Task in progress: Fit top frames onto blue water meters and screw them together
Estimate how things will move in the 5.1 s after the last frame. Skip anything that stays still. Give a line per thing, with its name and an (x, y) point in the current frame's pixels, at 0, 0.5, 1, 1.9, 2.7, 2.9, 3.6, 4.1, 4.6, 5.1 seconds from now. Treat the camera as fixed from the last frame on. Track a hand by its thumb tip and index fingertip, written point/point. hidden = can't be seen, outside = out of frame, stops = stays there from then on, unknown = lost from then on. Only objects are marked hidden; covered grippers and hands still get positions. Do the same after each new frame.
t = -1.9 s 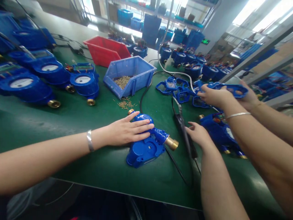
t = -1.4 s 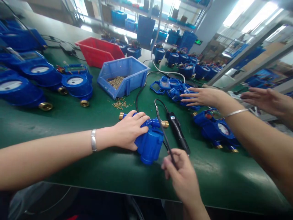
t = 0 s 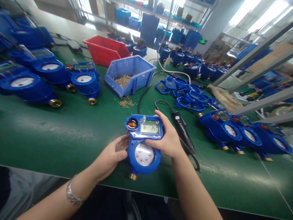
blue water meter with top frame: (144, 144) (148, 143) (144, 146) (143, 144) (145, 145) (142, 145) (153, 143) (159, 143) (155, 141) (156, 143)
left hand: (130, 151)/(134, 136) (133, 170)/(148, 141) (143, 177)/(149, 146) (142, 174)/(148, 150) (146, 170)/(141, 147) (144, 169)/(141, 148) (139, 150)/(139, 140) (150, 131)/(147, 131) (149, 135)/(143, 128) (147, 139)/(144, 131)
right hand: (144, 141)/(154, 111) (149, 136)/(162, 114) (157, 166)/(161, 144) (132, 167)/(144, 147) (133, 163)/(146, 144) (142, 172)/(147, 145) (152, 145)/(168, 124) (174, 146)/(172, 130) (161, 149)/(157, 132) (159, 157)/(157, 137)

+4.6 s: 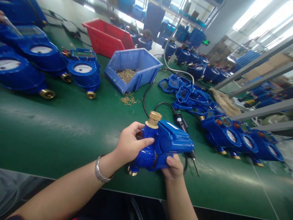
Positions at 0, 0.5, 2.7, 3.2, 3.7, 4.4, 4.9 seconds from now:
blue water meter with top frame: (160, 145) (161, 147) (169, 154) (121, 141) (69, 123) (54, 97) (66, 101)
left hand: (155, 139)/(149, 130) (153, 143)/(148, 134) (157, 155)/(156, 141) (117, 127)/(123, 128) (51, 145)/(44, 129) (79, 118)/(65, 101) unknown
right hand: (167, 155)/(161, 134) (165, 163)/(161, 140) unknown

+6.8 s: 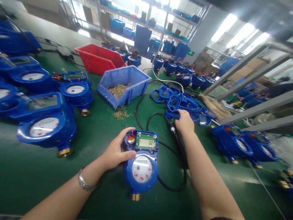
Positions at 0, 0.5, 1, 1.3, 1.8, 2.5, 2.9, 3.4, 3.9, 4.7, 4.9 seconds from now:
blue water meter: (141, 160) (144, 165) (147, 164) (147, 164) (147, 164) (147, 164) (147, 164) (147, 164) (147, 164) (147, 164) (146, 177)
blue plastic top frame: (175, 114) (185, 115) (194, 155) (180, 181) (171, 207) (167, 199) (177, 194) (175, 190) (190, 187) (182, 184) (182, 184)
left hand: (136, 152)/(134, 129) (137, 159)/(138, 137) (154, 166)/(156, 147) (170, 182)/(180, 154) (174, 178)/(177, 184) (163, 171)/(161, 169) outside/(179, 201) outside/(160, 162) (151, 205)/(151, 171) (129, 148)/(129, 137) (132, 148)/(135, 142)
right hand: (176, 118)/(177, 110) (184, 119)/(186, 118) (203, 159)/(196, 154) (188, 176)/(178, 164) (207, 185)/(157, 178) (183, 180)/(156, 188) (193, 179)/(173, 172) (198, 191)/(180, 174) (222, 208)/(193, 171) (199, 208)/(178, 161) (198, 206)/(176, 161)

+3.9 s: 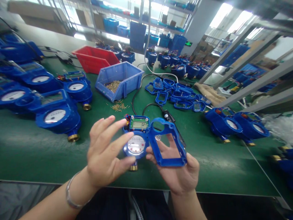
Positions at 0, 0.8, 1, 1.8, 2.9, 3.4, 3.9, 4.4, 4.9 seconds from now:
blue water meter: (136, 139) (136, 139) (134, 140) (134, 139) (132, 141) (129, 141) (128, 140) (127, 139) (125, 139)
blue plastic top frame: (167, 143) (161, 142) (161, 142) (161, 141) (146, 122) (135, 124) stops
left hand: (135, 152)/(135, 132) (123, 126)/(123, 119) (126, 126)/(128, 121) (131, 126)/(132, 122) (128, 130)/(131, 126) (127, 130)/(130, 127) (128, 130)/(132, 124) (124, 127)/(130, 124) (124, 128)/(126, 123)
right hand: (187, 152)/(169, 133) (169, 152)/(160, 129) (169, 151)/(159, 129) (170, 148)/(159, 125) (144, 137)/(160, 99) (138, 134)/(132, 106) (137, 134)/(130, 116) stops

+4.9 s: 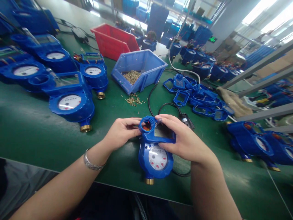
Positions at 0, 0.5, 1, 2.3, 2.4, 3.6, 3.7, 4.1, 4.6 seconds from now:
blue water meter: (156, 153) (157, 153) (156, 153) (156, 151) (156, 151) (151, 147) (150, 148) (156, 147) (149, 139)
blue plastic top frame: (157, 130) (157, 131) (157, 132) (157, 132) (156, 132) (145, 170) (143, 170) (146, 164) (139, 158)
left hand: (146, 132)/(148, 125) (148, 136)/(139, 119) (157, 147)/(146, 121) (159, 135)/(152, 124) (160, 140)/(157, 133) (148, 140)/(150, 146) (149, 148)/(152, 146) (155, 147)/(155, 142) (147, 140)/(151, 138)
right hand: (160, 140)/(153, 120) (161, 139)/(153, 120) (162, 142)/(153, 123) (168, 119)/(159, 123) (168, 118)/(159, 123) (160, 169)/(160, 163) (157, 177)/(158, 166) (166, 156)/(156, 149) (156, 149)/(150, 146)

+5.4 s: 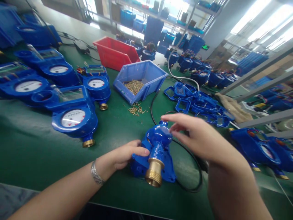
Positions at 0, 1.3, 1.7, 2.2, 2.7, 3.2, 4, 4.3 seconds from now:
blue water meter: (155, 154) (154, 147) (154, 145) (154, 145) (153, 146) (153, 146) (153, 154) (152, 154)
blue plastic top frame: (146, 174) (145, 168) (147, 167) (146, 168) (146, 169) (147, 169) (143, 176) (143, 175)
left hand: (151, 153)/(154, 149) (149, 147)/(150, 143) (151, 146)/(152, 145) (151, 146)/(153, 145) (151, 146)/(150, 144) (151, 146)/(150, 146) (150, 152)/(150, 148) (149, 151)/(150, 147)
right hand: (172, 129)/(157, 119) (173, 121)/(173, 121) (169, 145)/(165, 146) (167, 143)/(163, 144) (174, 158)/(175, 161) (175, 163)/(170, 165) (149, 112)/(149, 112) (141, 114)/(142, 111)

